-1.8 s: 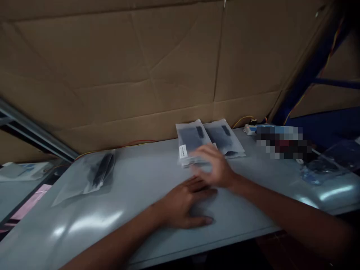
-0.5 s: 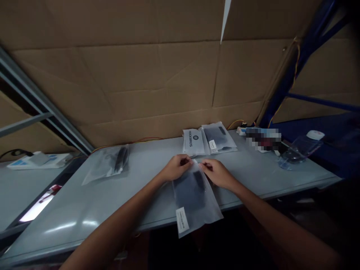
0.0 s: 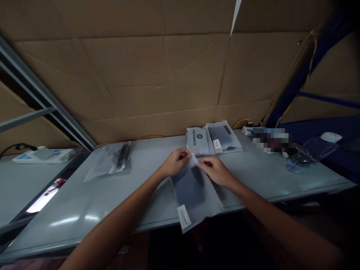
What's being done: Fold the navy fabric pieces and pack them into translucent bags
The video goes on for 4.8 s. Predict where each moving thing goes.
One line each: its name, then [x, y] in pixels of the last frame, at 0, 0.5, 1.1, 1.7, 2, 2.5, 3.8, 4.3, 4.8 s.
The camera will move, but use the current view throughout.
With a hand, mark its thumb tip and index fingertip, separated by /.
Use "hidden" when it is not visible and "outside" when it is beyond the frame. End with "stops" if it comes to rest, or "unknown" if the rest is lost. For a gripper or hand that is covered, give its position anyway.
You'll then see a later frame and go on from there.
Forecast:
translucent zip bag with white label: [195, 193] [192, 186] [194, 188] [190, 187] [180, 185] [168, 175] stops
navy fabric piece: [190, 187] [187, 183] [188, 188] [189, 188] [214, 169] [220, 180] [242, 167] [222, 170] [215, 174]
left hand: [194, 155]/[189, 160] [191, 153]/[188, 157] [193, 155]/[190, 160] [192, 156]/[192, 158] [187, 153]/[187, 155] [189, 157]/[188, 158] [228, 199]/[231, 187] [217, 180]/[212, 170] [186, 177]/[184, 172]
right hand: [198, 164]/[207, 172] [213, 196]/[228, 206] [201, 171]/[200, 173] [188, 183]/[193, 179] [219, 161]/[215, 156] [232, 166]/[226, 160] [246, 159]/[250, 158] [239, 170]/[236, 168] [238, 174]/[234, 169]

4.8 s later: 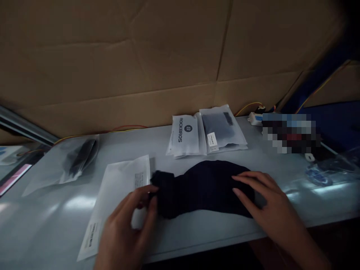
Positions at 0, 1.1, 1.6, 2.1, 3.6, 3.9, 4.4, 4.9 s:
navy fabric piece: [204, 189] [198, 183] [194, 184] [197, 189] [196, 193] [200, 195] [224, 191] [217, 190]
left hand: [155, 200]/[155, 190] [156, 155]/[155, 153] [152, 208]/[147, 209] [135, 232]/[139, 219] [138, 208]/[135, 185] [146, 194]/[142, 187] [203, 188]/[200, 168] [180, 181]/[173, 195]
right hand: [237, 188]/[233, 178] [230, 152]/[228, 149] [225, 198]/[228, 195] [238, 215]/[237, 207] [228, 207]/[222, 208] [252, 174]/[253, 174] [261, 174]/[262, 175] [259, 172]/[261, 173]

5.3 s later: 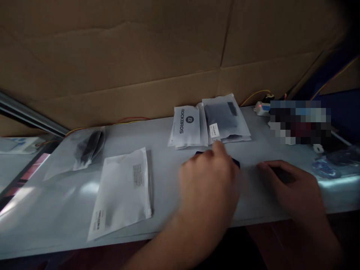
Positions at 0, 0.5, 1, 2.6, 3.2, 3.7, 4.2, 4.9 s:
translucent zip bag with white label: [123, 191] [123, 191] [125, 191] [113, 206] [131, 195] [149, 209] [137, 232] [113, 182]
navy fabric piece: [219, 161] [221, 176] [219, 199] hidden [152, 191] [160, 210] [149, 228] [125, 174]
left hand: [224, 160]/[219, 162] [164, 177]/[158, 173] [141, 197]/[148, 193] [142, 209]/[156, 184] [119, 236]/[129, 231] outside/[160, 261] outside [129, 189]/[150, 168]
right hand: [261, 166]/[262, 166] [244, 184]/[240, 166] [219, 259]/[206, 192] unknown

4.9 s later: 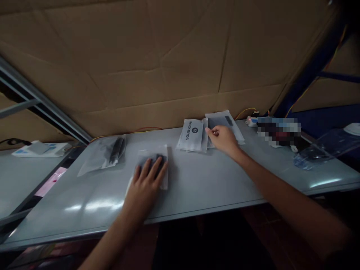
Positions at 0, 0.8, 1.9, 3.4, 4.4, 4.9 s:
translucent zip bag with white label: [149, 168] [153, 141] stops
navy fabric piece: [153, 165] [156, 142] stops
translucent zip bag with ROCKBROS logo: [192, 135] [188, 183] [175, 160] [142, 188] [142, 181] [142, 181]
black fabric piece: hidden hidden hidden [254, 169] [238, 168] [229, 169]
left hand: [153, 179]/[169, 163] [190, 141]/[188, 148] [171, 130]/[165, 140] [158, 153]/[156, 154] [170, 189]/[171, 183] [167, 190]/[170, 179]
right hand: [204, 130]/[208, 139] [189, 158]/[197, 160] [191, 161]/[203, 162] [249, 155]/[251, 148] [219, 167]/[228, 169] [185, 185]/[185, 181]

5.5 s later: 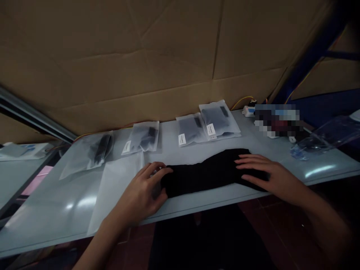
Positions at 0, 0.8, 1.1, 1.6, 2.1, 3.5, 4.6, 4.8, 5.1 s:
translucent zip bag with ROCKBROS logo: [117, 191] [117, 191] [117, 191] [117, 191] [117, 191] [117, 191] [117, 191] [117, 191] [126, 189]
black fabric piece: [214, 173] [212, 161] [210, 161] [209, 163] [213, 165] [231, 172] [236, 170] [229, 177] [230, 191]
left hand: [164, 186]/[173, 174] [176, 165]/[174, 162] [168, 186]/[170, 186] [168, 174]/[168, 166] [173, 147]/[170, 146] [217, 167]/[209, 156] [240, 178]/[225, 173] [153, 170]/[145, 169] [141, 188]/[144, 188]
right hand: [244, 176]/[237, 167] [221, 160]/[224, 157] [236, 187]/[239, 183] [233, 171]/[231, 166] [232, 138]/[237, 141] [271, 158]/[265, 157] [255, 172]/[247, 158] [231, 209]/[220, 171] [233, 214]/[218, 180]

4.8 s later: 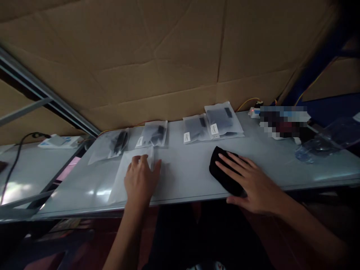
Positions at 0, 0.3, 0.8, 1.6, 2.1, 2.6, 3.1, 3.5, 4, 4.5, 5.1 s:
translucent zip bag with ROCKBROS logo: [133, 173] [138, 172] [180, 164] [177, 164] [186, 165] [193, 164] [194, 165] [195, 174] [191, 179] [130, 107] [145, 131]
black fabric piece: [226, 171] [227, 184] hidden hidden [199, 171] [207, 165] [207, 167] [206, 172] [204, 176] hidden hidden
left hand: [159, 160]/[153, 159] [149, 175]/[152, 176] [171, 181]/[185, 169] [179, 180]/[194, 161] [178, 189]/[185, 187] [201, 196]/[208, 191] [205, 199]/[210, 197] [212, 208]/[218, 206] [201, 194]/[204, 177] [136, 125]/[135, 110] [180, 146]/[181, 147]
right hand: [227, 200]/[218, 165] [229, 205]/[216, 172] unknown

